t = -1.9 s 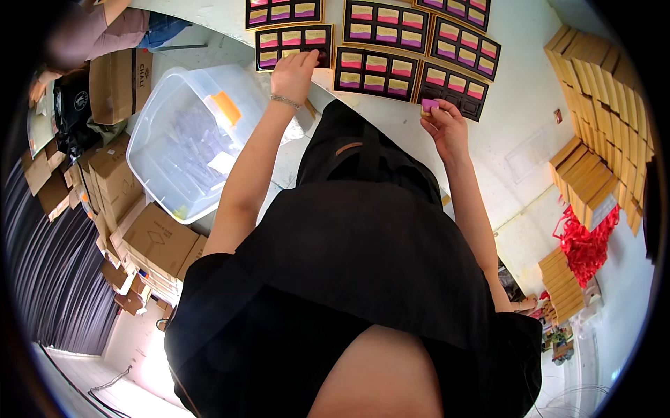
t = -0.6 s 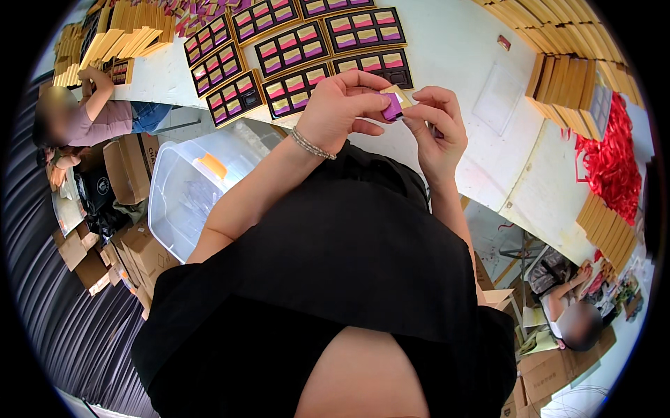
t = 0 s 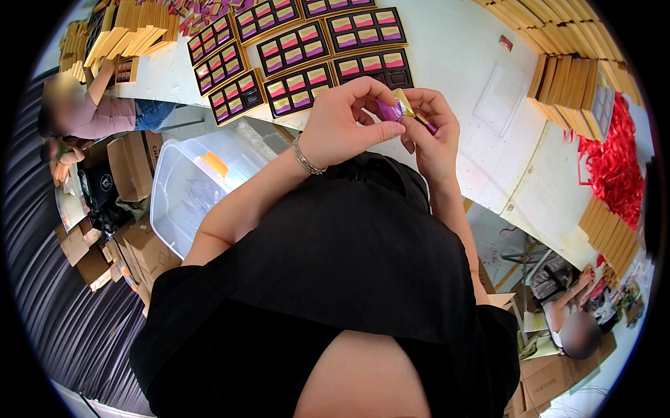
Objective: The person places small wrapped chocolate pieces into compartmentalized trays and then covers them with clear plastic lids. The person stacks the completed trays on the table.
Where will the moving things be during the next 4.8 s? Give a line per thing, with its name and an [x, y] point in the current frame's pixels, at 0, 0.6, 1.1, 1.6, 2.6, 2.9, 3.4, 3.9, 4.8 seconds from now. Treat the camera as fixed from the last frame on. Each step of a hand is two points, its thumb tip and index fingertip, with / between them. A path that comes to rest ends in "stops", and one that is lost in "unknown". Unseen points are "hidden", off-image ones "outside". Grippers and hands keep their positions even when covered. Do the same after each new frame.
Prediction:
purple and gold wrapped chocolate: [396, 107] [389, 125] [378, 122] [369, 108] [356, 88] [358, 89] [349, 90] stops
purple and gold wrapped chocolate: [427, 125] [406, 147] [398, 141] [385, 128] hidden hidden hidden hidden hidden
left hand: [396, 124]/[392, 104] [384, 143]/[391, 108] [378, 134]/[385, 114] [368, 117]/[376, 101] [352, 89]/[354, 83] [352, 93]/[355, 81] [345, 94]/[341, 85] [346, 87]/[342, 85] [351, 95]/[347, 84]
right hand: [401, 118]/[404, 97] [396, 132]/[390, 113] [387, 122]/[378, 119] [373, 110]/[370, 107] [378, 97]/[377, 97] [377, 97]/[376, 96] [361, 99]/[358, 82] [361, 97]/[357, 84] [359, 89]/[358, 87]

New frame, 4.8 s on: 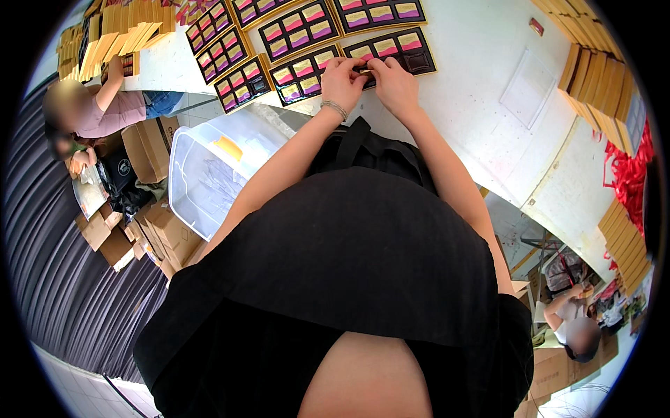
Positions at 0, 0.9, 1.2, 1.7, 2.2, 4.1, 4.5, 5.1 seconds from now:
purple and gold wrapped chocolate: [363, 72] [386, 78] [392, 81] [394, 87] [392, 87] [414, 97] stops
purple and gold wrapped chocolate: hidden [418, 98] [421, 95] [424, 101] [424, 104] [441, 118] [448, 102] [447, 100]
left hand: [365, 77]/[361, 66] [379, 84]/[378, 69] [386, 85]/[387, 68] [386, 90]/[388, 75] [388, 95]/[387, 72] [399, 90]/[399, 89] [402, 94]/[405, 92] [401, 99]/[405, 93]
right hand: [374, 71]/[373, 69] [399, 83]/[398, 73] [399, 86]/[395, 80] [400, 89]/[401, 79] [399, 92]/[399, 74] [440, 82]/[413, 79] [421, 90]/[409, 82] [417, 94]/[407, 86]

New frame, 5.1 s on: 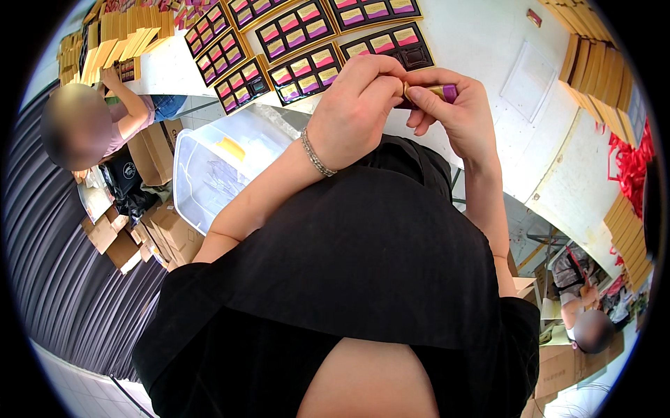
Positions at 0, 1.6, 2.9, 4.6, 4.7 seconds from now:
purple and gold wrapped chocolate: [404, 93] [398, 111] [370, 71] stops
purple and gold wrapped chocolate: [442, 93] [433, 95] hidden [418, 77] [417, 72]
left hand: [395, 94]/[399, 88] [385, 101]/[397, 85] [371, 72]/[366, 69] [366, 87]/[362, 80] [364, 87]/[361, 82]
right hand: [411, 88]/[402, 80] [409, 99]/[402, 95] [378, 71]/[375, 64] [416, 76]/[412, 72] [416, 75]/[415, 70]

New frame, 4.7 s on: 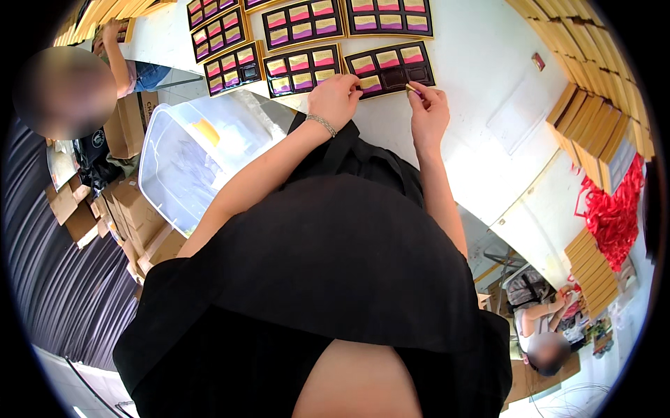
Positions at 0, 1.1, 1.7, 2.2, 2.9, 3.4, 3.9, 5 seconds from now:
purple and gold wrapped chocolate: [415, 90] hidden [393, 77] stops
purple and gold wrapped chocolate: [538, 62] [538, 62] [538, 62] [535, 60] [452, 56] [453, 57] [442, 62] [440, 66]
left hand: [358, 93]/[357, 88] [360, 98]/[375, 79] [358, 95]/[375, 76] [357, 93]/[370, 67] [421, 66]/[446, 40] [427, 54]/[431, 50] [422, 38]/[423, 41] [428, 69]/[430, 45]
right hand: [413, 92]/[413, 87] [380, 107]/[388, 79] [447, 77]/[461, 58] [529, 63]/[546, 62] [441, 76]/[460, 65] [442, 77]/[450, 74] [440, 80]/[450, 73] [446, 81]/[457, 73]

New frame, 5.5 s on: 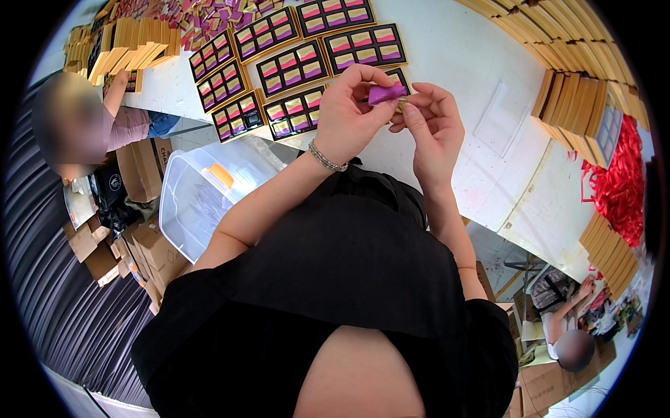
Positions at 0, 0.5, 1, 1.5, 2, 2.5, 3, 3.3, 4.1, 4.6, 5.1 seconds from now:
purple and gold wrapped chocolate: [387, 97] [390, 109] [418, 99] [400, 101] [398, 103] [399, 100] [399, 100] [399, 100] hidden hidden hidden
black and gold six-compartment tray: [373, 97] [373, 97] [373, 97] [373, 97] [373, 97] [371, 97] [375, 100] [399, 117] [400, 115] [403, 115] [491, 92]
clear plastic lid: [499, 118] [499, 118] [499, 118] [499, 118] [499, 118] [499, 118] [480, 105] [421, 120] [399, 113] [402, 113] [493, 90]
left hand: [395, 102]/[387, 84] [388, 113]/[397, 99] [383, 110]/[379, 98] [387, 120]/[392, 100] [388, 118]/[392, 100] [375, 121]/[377, 99] [357, 125]/[355, 84] [368, 129]/[382, 88] [370, 103]/[367, 93] [374, 113]/[368, 97] [342, 120]/[338, 109]
right hand: [409, 104]/[414, 86] [411, 106]/[404, 101] [429, 97]/[428, 96] [406, 94]/[407, 94] [404, 113]/[404, 99] [424, 121]/[437, 102] [463, 125]/[491, 108] [436, 155]/[444, 116] [404, 145]/[396, 108] [399, 142]/[396, 107] [474, 102]/[502, 88]

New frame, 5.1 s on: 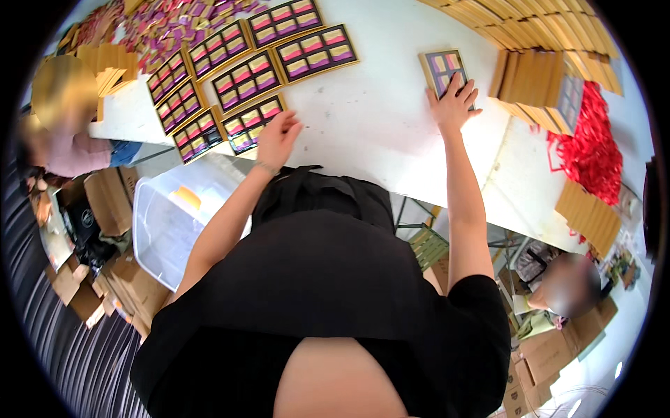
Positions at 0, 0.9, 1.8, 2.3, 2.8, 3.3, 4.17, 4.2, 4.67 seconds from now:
black and gold six-compartment tray: [446, 79] [460, 75] stops
bunch of clear plastic lids: hidden [196, 230] [195, 200] [187, 234] [110, 197] outside hidden hidden hidden
clear plastic lid: hidden hidden hidden hidden hidden [394, 129] [330, 45] [326, 44] [316, 57]
left hand: [300, 126]/[294, 116] [221, 227]/[204, 228] [202, 182]/[205, 191] [175, 227]/[186, 229] [125, 219]/[133, 211] outside [246, 28]/[258, 39] [248, 37]/[261, 48] [279, 35]/[280, 46]
right hand: [430, 91]/[457, 74] [284, 202]/[270, 171] [276, 203]/[265, 181] [263, 198]/[253, 180] [192, 253]/[164, 210] [387, 156]/[383, 124] [361, 74]/[348, 22] [358, 67]/[340, 17] [349, 76]/[327, 32]

